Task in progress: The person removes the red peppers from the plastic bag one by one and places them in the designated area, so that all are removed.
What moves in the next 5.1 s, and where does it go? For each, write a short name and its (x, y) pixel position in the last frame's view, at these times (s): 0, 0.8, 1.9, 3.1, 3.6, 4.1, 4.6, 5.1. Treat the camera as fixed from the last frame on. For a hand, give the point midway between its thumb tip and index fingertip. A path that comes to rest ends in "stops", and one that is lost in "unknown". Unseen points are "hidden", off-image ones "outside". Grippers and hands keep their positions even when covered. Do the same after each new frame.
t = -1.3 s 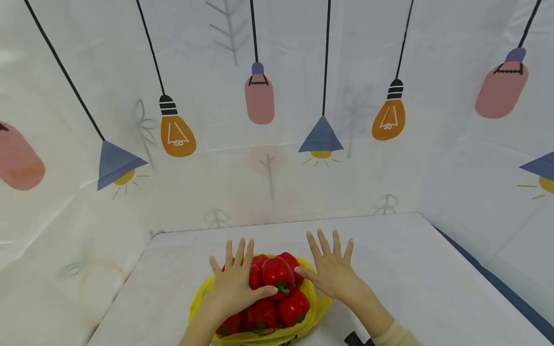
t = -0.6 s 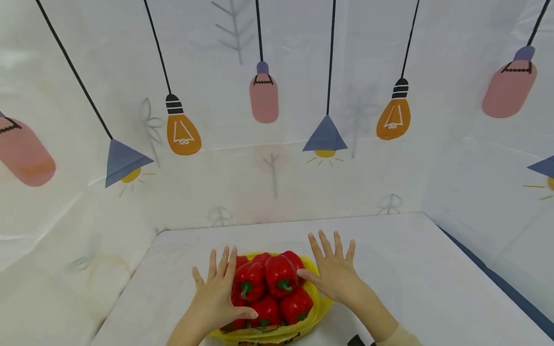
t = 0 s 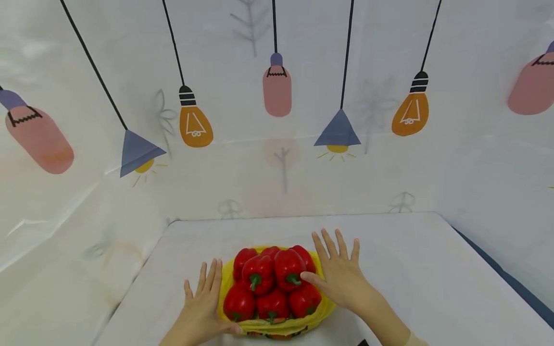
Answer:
red bell pepper: (289, 268) (289, 268) (289, 268) (289, 264) (295, 257) (302, 255) (313, 252) (334, 244)

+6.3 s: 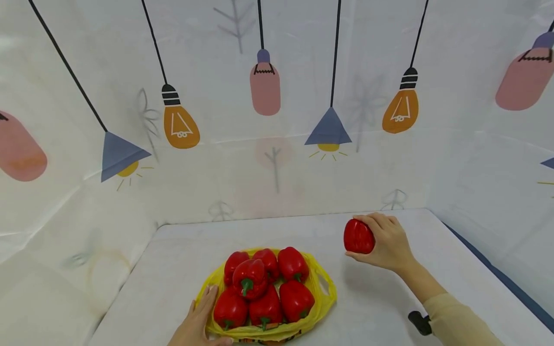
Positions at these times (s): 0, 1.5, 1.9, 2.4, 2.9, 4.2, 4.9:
red bell pepper: (359, 236) (345, 247) stops
right hand: (356, 237) (342, 245) (343, 244) (340, 235) (328, 237) (262, 262) (236, 266)

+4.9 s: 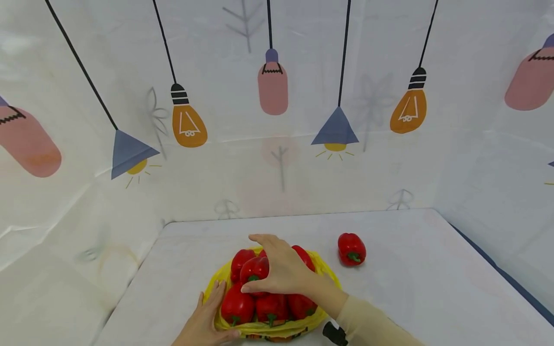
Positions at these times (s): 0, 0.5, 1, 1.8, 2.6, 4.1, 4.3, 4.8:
red bell pepper: (255, 275) (255, 274) (256, 274) (258, 268) (277, 261) (346, 243) (353, 243) (367, 241)
right hand: (244, 264) (251, 265) (252, 270) (248, 268) (267, 264) (340, 243) (347, 243) (362, 243)

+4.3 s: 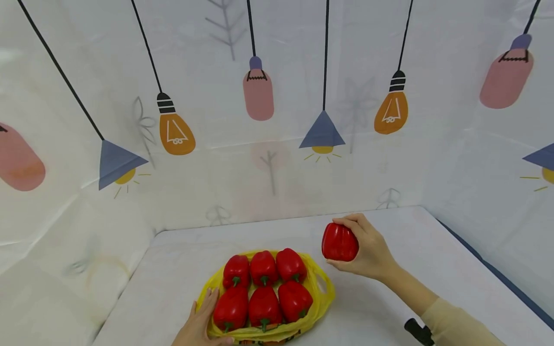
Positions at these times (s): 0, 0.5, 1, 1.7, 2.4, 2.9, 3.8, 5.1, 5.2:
red bell pepper: (340, 242) (352, 241) (366, 236) (377, 233) (375, 239) (372, 246) stops
right hand: (334, 243) (348, 242) (364, 238) (375, 237) (372, 243) (368, 248) (370, 237) (326, 242) (321, 244)

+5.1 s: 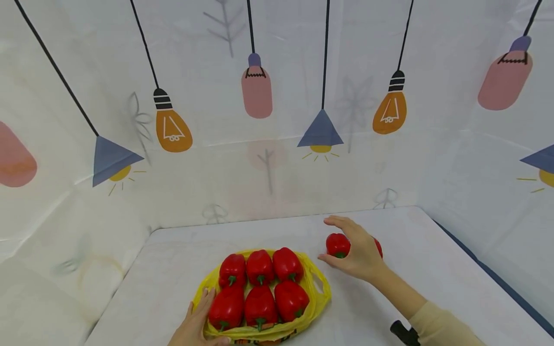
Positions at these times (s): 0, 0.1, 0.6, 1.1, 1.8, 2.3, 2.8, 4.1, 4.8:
red bell pepper: (292, 300) (292, 300) (292, 300) (292, 300) (292, 300) (289, 299) (288, 301) (290, 281) (298, 265)
right hand: (323, 242) (319, 244) (296, 254) (282, 265) (278, 292) (277, 303) (278, 309) (281, 286) (293, 269)

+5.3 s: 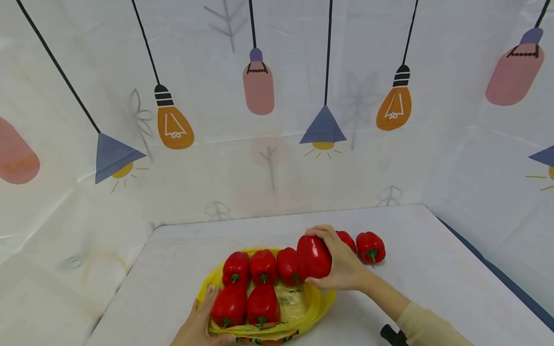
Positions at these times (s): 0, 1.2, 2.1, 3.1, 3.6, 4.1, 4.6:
red bell pepper: (314, 257) (346, 248) (388, 240) (401, 246) (398, 249) stops
right hand: (308, 260) (343, 251) (386, 242) (400, 248) (394, 254) (395, 252) (393, 238)

